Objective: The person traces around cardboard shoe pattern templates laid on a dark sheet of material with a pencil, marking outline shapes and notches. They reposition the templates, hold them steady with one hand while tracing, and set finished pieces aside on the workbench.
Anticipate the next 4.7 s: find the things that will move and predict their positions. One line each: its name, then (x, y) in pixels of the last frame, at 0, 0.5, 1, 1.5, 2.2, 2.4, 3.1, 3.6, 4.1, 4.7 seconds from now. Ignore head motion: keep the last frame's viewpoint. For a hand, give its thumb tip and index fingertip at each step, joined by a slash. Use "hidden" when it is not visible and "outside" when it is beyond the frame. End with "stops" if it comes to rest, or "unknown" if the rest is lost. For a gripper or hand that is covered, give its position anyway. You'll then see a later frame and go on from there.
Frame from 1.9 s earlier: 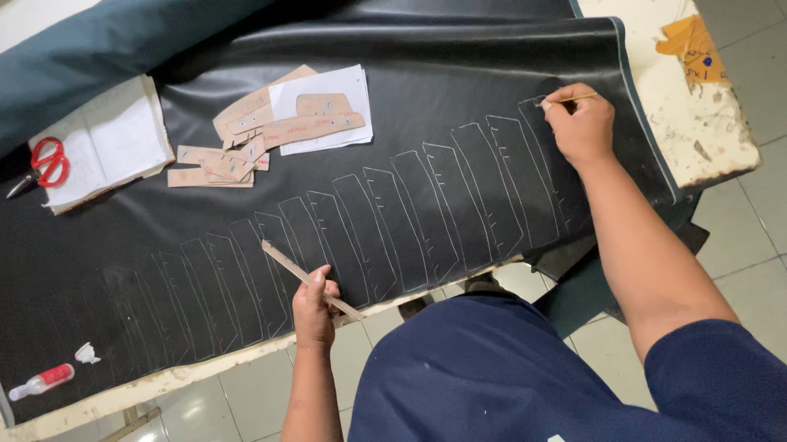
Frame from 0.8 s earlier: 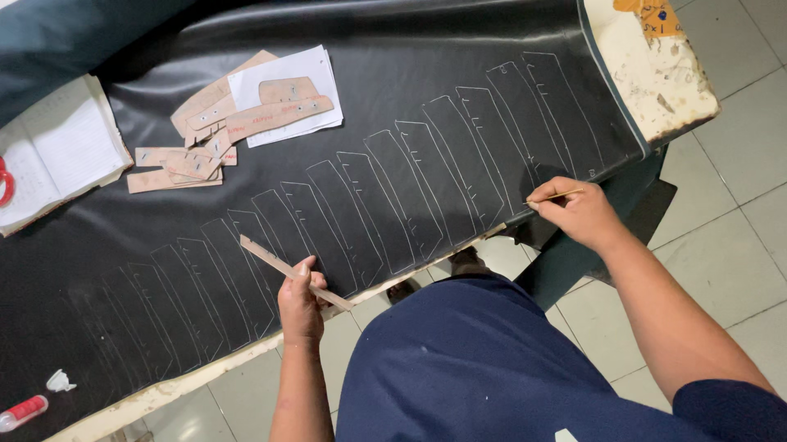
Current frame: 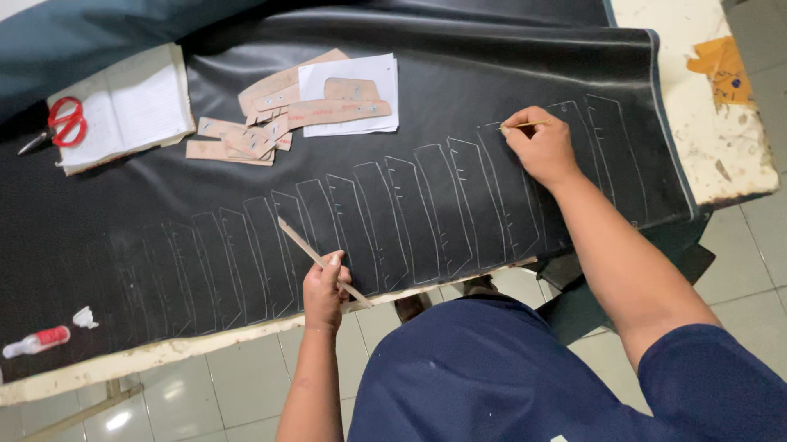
thin yellow marking pen: (524, 125) (519, 123) (517, 216) (515, 256) (483, 190) (456, 142) (449, 140) (440, 262) (439, 266) (387, 154)
right hand: (506, 129)/(507, 126) (501, 127)/(502, 124) (502, 227)/(501, 223) (506, 263)/(500, 260) (471, 198)/(469, 193) (440, 150)/(441, 147) (436, 147)/(434, 143) (437, 273)/(428, 271) (435, 278)/(426, 275) (376, 166)/(375, 162)

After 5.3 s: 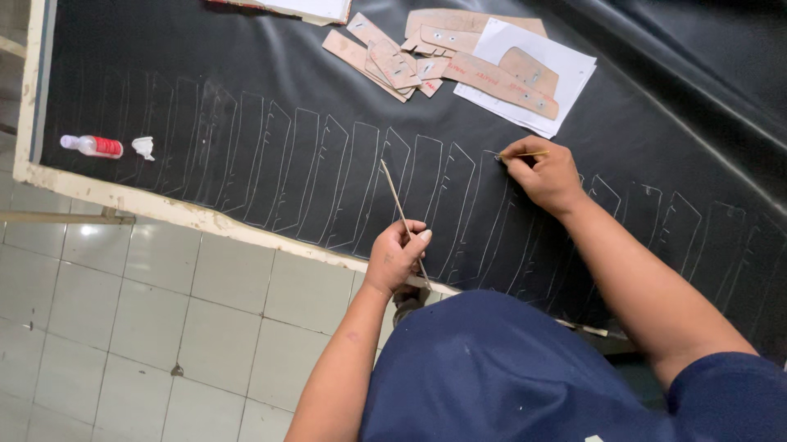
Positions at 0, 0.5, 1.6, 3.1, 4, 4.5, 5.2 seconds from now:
notched cardboard pattern strip: (403, 221) (387, 227) (337, 240) (256, 177) (225, 139) stops
thin yellow marking pen: (521, 155) (481, 223) (448, 254) (444, 181) (379, 278) (374, 274) (372, 139)
left hand: (428, 233)/(426, 228) (404, 226)/(407, 232) (350, 243)/(356, 248) (258, 185)/(262, 187) (222, 147)/(226, 149) stops
right hand: (508, 159)/(506, 154) (475, 230)/(466, 224) (441, 263)/(435, 258) (426, 178)/(430, 175) (368, 264)/(377, 266) (363, 262)/(368, 261) (360, 132)/(367, 131)

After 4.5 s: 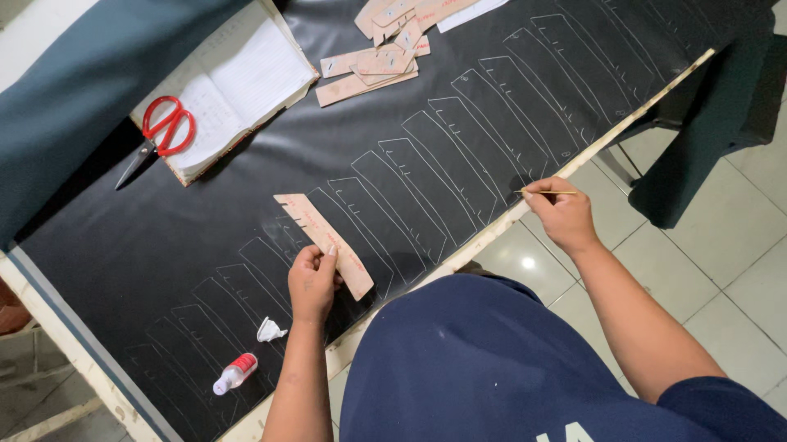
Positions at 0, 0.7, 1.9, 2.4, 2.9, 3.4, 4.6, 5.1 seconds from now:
thin yellow marking pen: (546, 192) (435, 112) (485, 222) (483, 225) (431, 174) (382, 150) (428, 254) (413, 242)
right hand: (528, 196)/(527, 193) (422, 118)/(424, 114) (477, 232)/(474, 229) (478, 232)/(472, 230) (417, 184)/(416, 181) (372, 159)/(371, 154) (425, 267)/(418, 265) (408, 253)/(402, 251)

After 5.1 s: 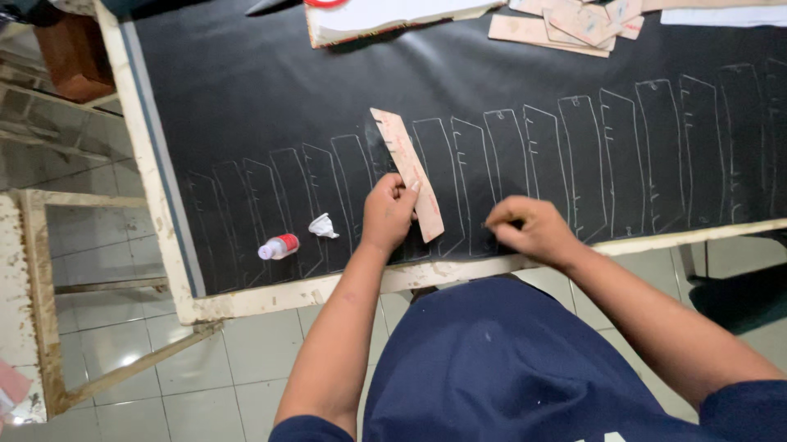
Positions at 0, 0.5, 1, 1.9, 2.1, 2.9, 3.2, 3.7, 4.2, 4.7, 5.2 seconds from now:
notched cardboard pattern strip: (412, 173) (292, 141) (258, 153) (247, 152) stops
thin yellow marking pen: (508, 222) (447, 119) (448, 121) (443, 248) (437, 266) (437, 265) (430, 212) (358, 144) (357, 142) (357, 230) (358, 268)
left hand: (418, 184)/(416, 185) (300, 160)/(294, 160) (264, 162)/(258, 169) (255, 163)/(248, 166) (253, 163)/(248, 164) stops
right hand: (496, 230)/(492, 225) (433, 123)/(434, 119) (434, 124)/(432, 120) (426, 247)/(427, 241) (423, 262)/(425, 258) (422, 261)/(425, 259) (413, 208)/(419, 206) (346, 145)/(350, 143) (345, 143)/(346, 141) (348, 234)/(348, 230) (348, 274)/(348, 271)

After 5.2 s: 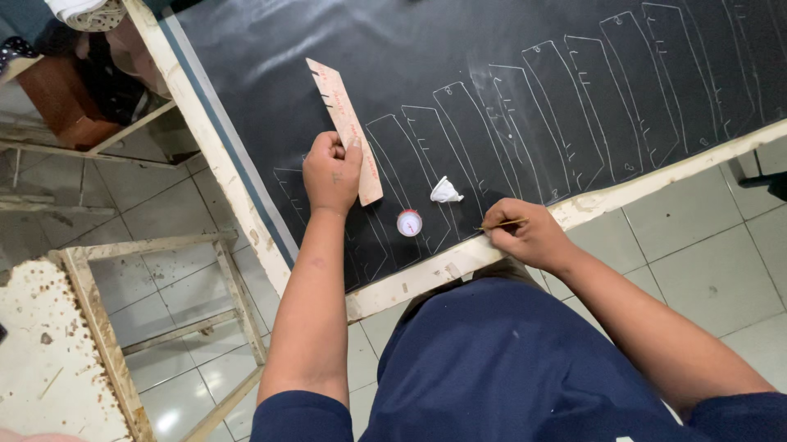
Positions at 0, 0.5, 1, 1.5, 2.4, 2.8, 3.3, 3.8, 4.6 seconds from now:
notched cardboard pattern strip: (350, 129) (340, 136) (308, 168) (306, 168) (308, 169) (308, 169) (308, 169) (306, 171) (276, 86)
thin yellow marking pen: (500, 225) (506, 221) (437, 129) (415, 111) (486, 183) (446, 236) (439, 239) (369, 212) (351, 119)
small glue bottle with red label: (409, 222) (409, 222) (409, 222) (409, 222) (409, 222) (339, 232) (305, 249) (303, 254) (300, 255)
left hand: (356, 142)/(347, 143) (347, 149)/(338, 148) (320, 184)/(306, 182) (318, 183)/(307, 185) (405, 258)/(381, 205) (354, 235)/(323, 219) (321, 247)/(285, 241) (313, 252)/(284, 250) (309, 253)/(282, 251)
right hand: (490, 234)/(489, 230) (495, 234)/(492, 230) (416, 139)/(416, 136) (396, 120)/(395, 116) (457, 201)/(456, 195) (433, 252)/(427, 251) (424, 258)/(417, 254) (352, 225)/(352, 226) (322, 136)/(323, 136)

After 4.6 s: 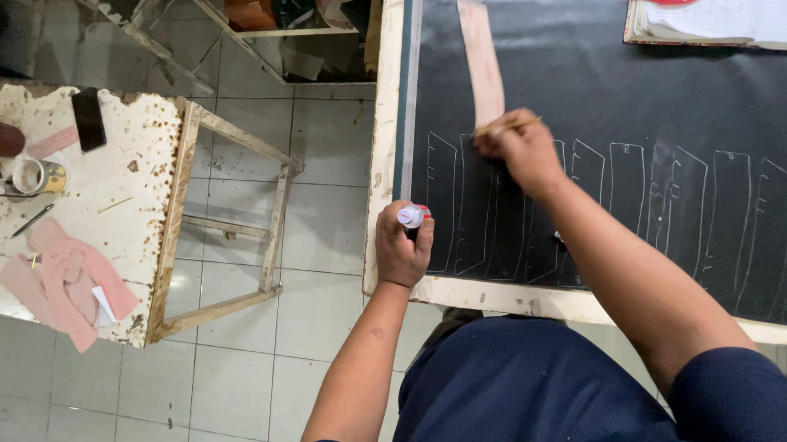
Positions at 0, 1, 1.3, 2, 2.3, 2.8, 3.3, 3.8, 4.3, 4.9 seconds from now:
notched cardboard pattern strip: (482, 64) (500, 49) stops
thin yellow marking pen: (507, 126) (507, 130) (479, 223) (458, 261) (466, 249) (563, 146) (582, 148) stops
small glue bottle with red label: (413, 217) (403, 213) (399, 210) (401, 209) (404, 210) (399, 205) (517, 245) (663, 280) (697, 285) (733, 302)
crumpled white tissue: (557, 236) (557, 236) (557, 236) (557, 236) (557, 236) (557, 236) (606, 248) (711, 275) (712, 285) (728, 256)
left hand: (432, 220)/(411, 205) (421, 215)/(404, 204) (416, 215)/(398, 200) (418, 214)/(399, 198) (421, 215)/(401, 200) (424, 212)/(413, 199) (553, 264)/(542, 235) (725, 320)/(713, 274) (764, 330)/(743, 289) outside
right hand: (496, 127)/(495, 127) (492, 135)/(493, 130) (469, 233)/(463, 231) (451, 269)/(446, 262) (458, 256)/(453, 251) (558, 204)/(580, 179) (622, 258)/(623, 247) (754, 290)/(736, 269) (770, 299)/(754, 282) (767, 282)/(755, 266)

